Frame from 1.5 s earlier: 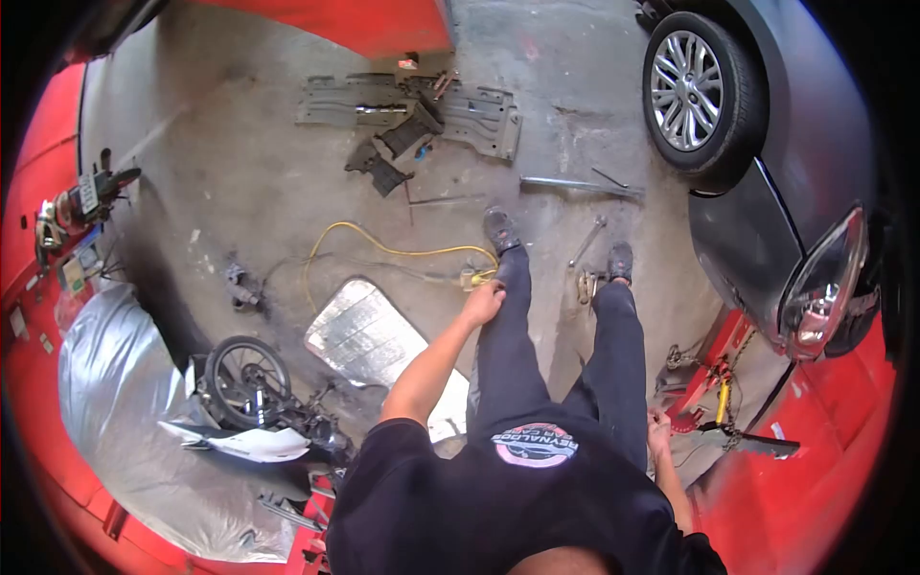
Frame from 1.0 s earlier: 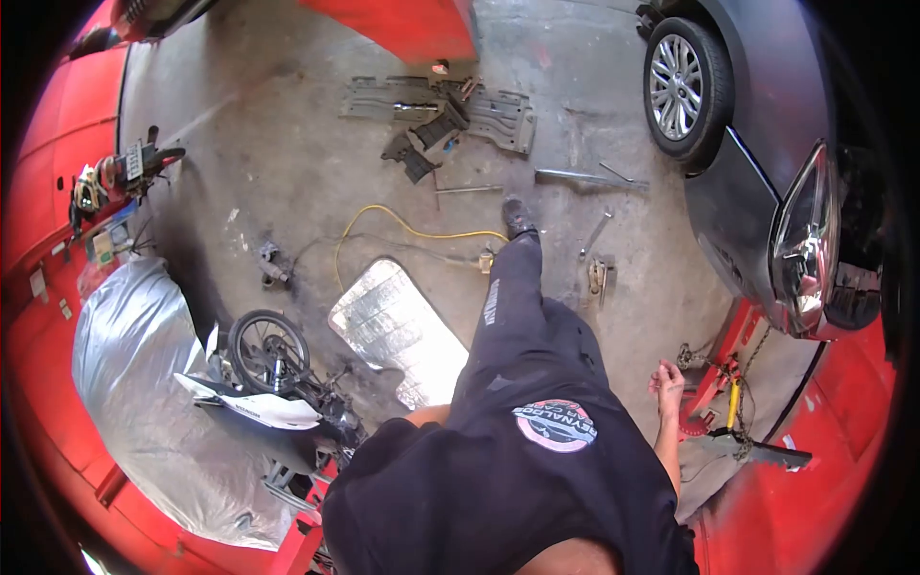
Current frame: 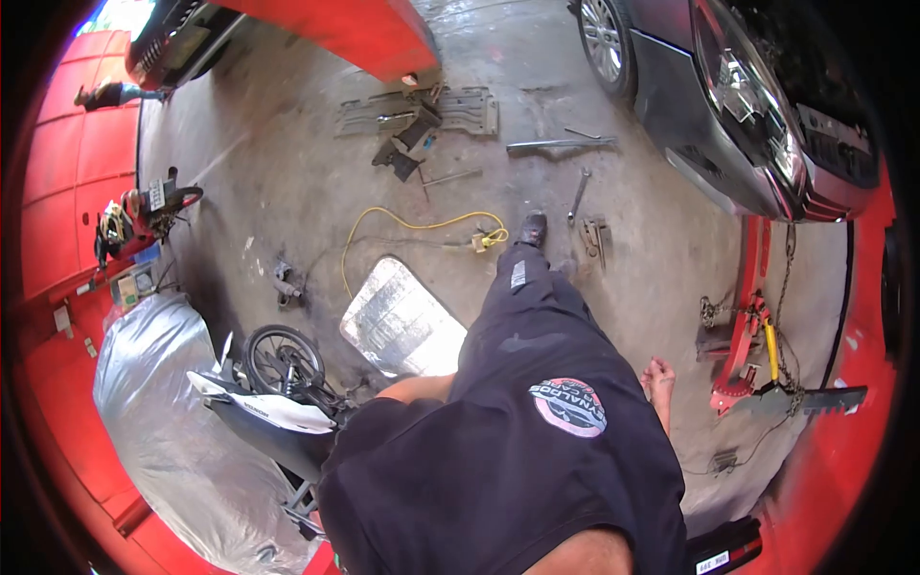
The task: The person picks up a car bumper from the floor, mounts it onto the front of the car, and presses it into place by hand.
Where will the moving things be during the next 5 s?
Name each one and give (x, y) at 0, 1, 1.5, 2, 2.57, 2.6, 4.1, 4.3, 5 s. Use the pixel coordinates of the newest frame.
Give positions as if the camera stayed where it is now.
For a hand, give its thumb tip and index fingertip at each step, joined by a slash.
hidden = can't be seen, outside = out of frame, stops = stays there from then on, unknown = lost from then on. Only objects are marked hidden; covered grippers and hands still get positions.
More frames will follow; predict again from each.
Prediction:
silver-gray car front bumper with grille: (776, 208) (776, 208) (776, 208) (776, 208) (803, 176) (805, 175) (771, 191) (780, 190) (782, 202)
left hand: (484, 338)/(478, 338) (495, 286)/(492, 288) (538, 255)/(536, 258) (682, 257)/(675, 254) (825, 152)/(824, 147) (823, 148)/(822, 144) (815, 142)/(811, 137) stops
right hand: (652, 361)/(652, 357) (654, 333)/(654, 330) (682, 361)/(681, 357) (707, 402)/(706, 399) (758, 339)/(756, 337) (764, 335)/(761, 333) (859, 204)/(859, 195) (863, 199)/(864, 188) (849, 196)/(845, 185)

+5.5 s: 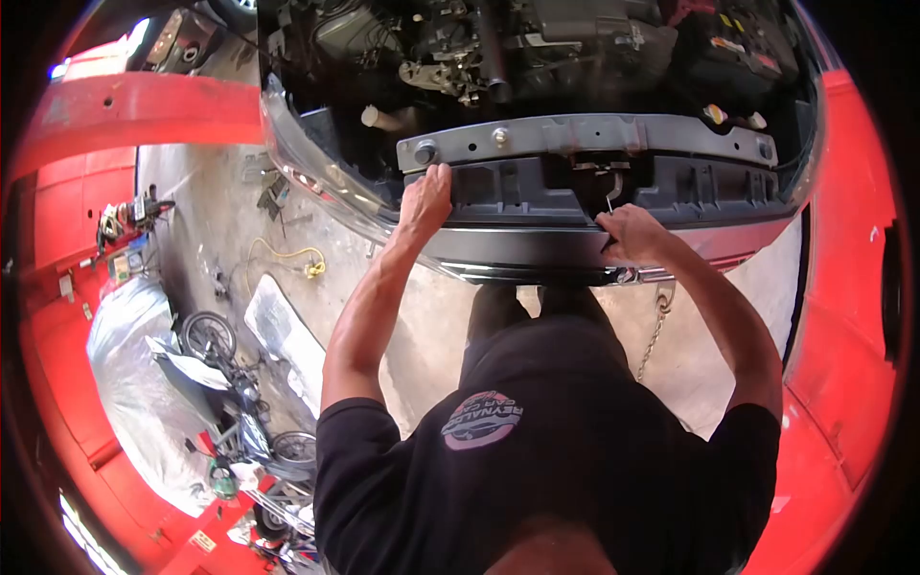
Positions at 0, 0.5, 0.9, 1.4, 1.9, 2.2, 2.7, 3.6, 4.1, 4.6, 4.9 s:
silver-gray car front bumper with grille: (589, 247) (587, 245) (591, 242) (592, 240) (598, 228) (601, 221) (606, 218) (611, 286) (628, 340) (604, 313) (597, 307)
left hand: (442, 189)/(442, 178) (441, 190)/(445, 180) (445, 185)/(443, 179) (440, 189)/(441, 184) (443, 188)/(440, 181) (447, 187)/(443, 181) (447, 188)/(442, 181) (448, 179)/(442, 181) (400, 180)/(393, 167) (329, 148)/(307, 139) (333, 147)/(307, 139)

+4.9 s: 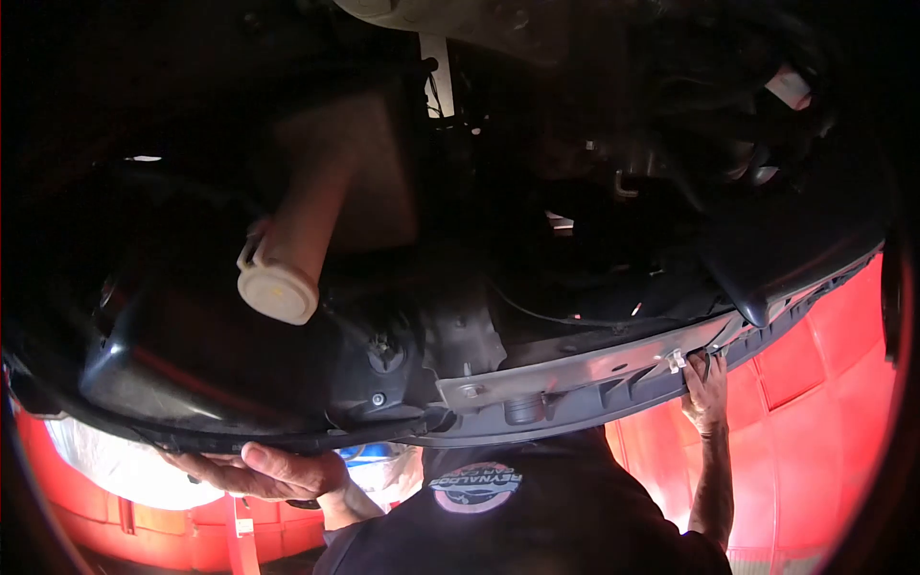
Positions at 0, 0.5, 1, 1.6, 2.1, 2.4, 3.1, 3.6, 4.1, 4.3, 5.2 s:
silver-gray car front bumper with grille: (640, 402) (633, 415) (634, 374) (642, 409) (640, 401) (645, 399) (646, 404) stops
left hand: (252, 448)/(166, 445) (243, 449)/(168, 442) (247, 455)/(180, 461) (544, 402)/(532, 405) (547, 400)/(545, 399) (542, 403)/(536, 405) (543, 408)/(538, 407) (542, 420)/(535, 413) (543, 413)/(535, 409) (546, 412)/(532, 409) (538, 422)/(531, 418)
right hand: (689, 381)/(687, 361) (688, 381)/(688, 361) (675, 389)/(687, 368) (675, 385)/(689, 373) (675, 377)/(686, 367) (673, 371)/(687, 361) (672, 382)/(687, 372) (672, 380)/(686, 369) (672, 383)/(685, 369) (671, 384)/(683, 372) (671, 390)/(678, 381)

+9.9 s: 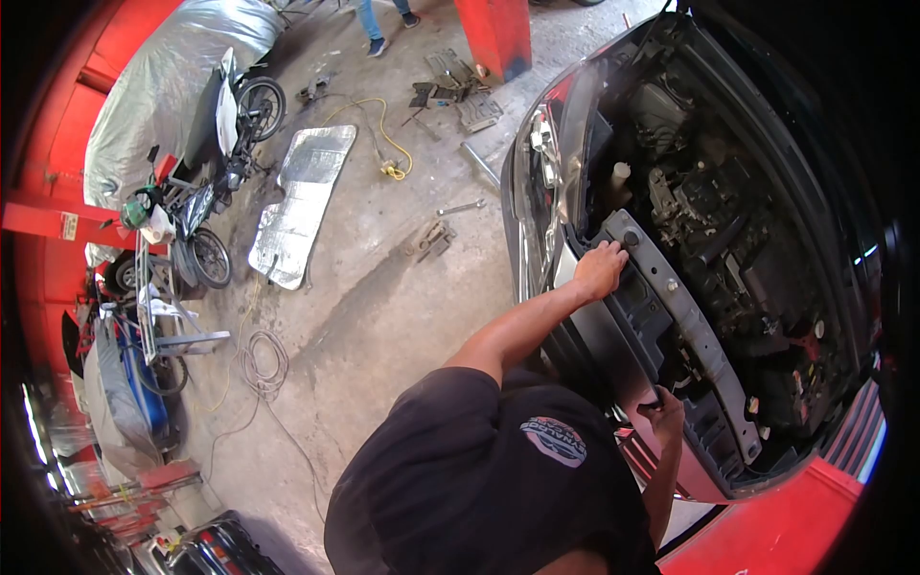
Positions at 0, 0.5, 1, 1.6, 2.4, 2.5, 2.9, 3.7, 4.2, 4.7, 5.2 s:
left hand: (618, 268)/(619, 263) (617, 269)/(619, 263) (493, 166)/(475, 154) (453, 156)/(426, 134) (552, 226)/(546, 206) (574, 243)/(564, 219) stops

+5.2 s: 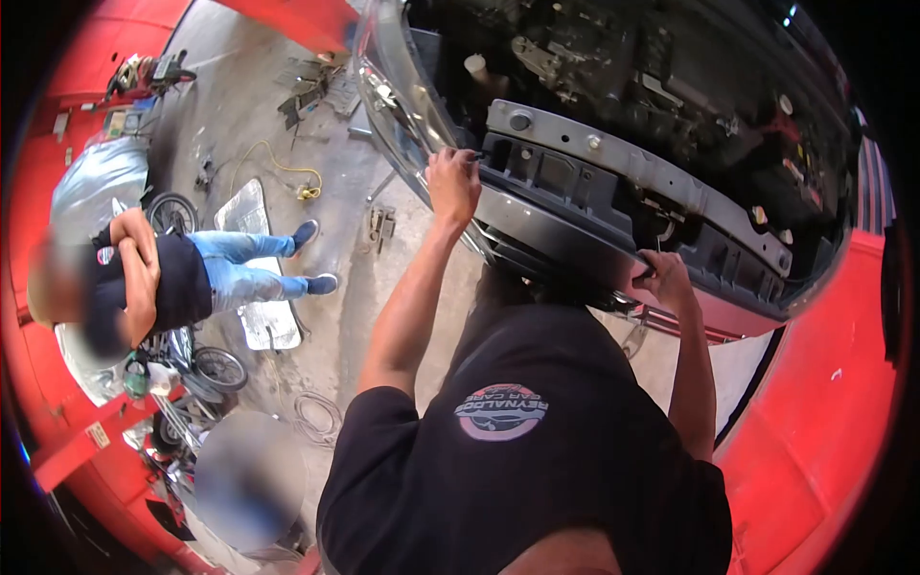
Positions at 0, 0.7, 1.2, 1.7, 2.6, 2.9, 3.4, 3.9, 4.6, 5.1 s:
left hand: (475, 164)/(470, 153) (530, 159)/(526, 155) stops

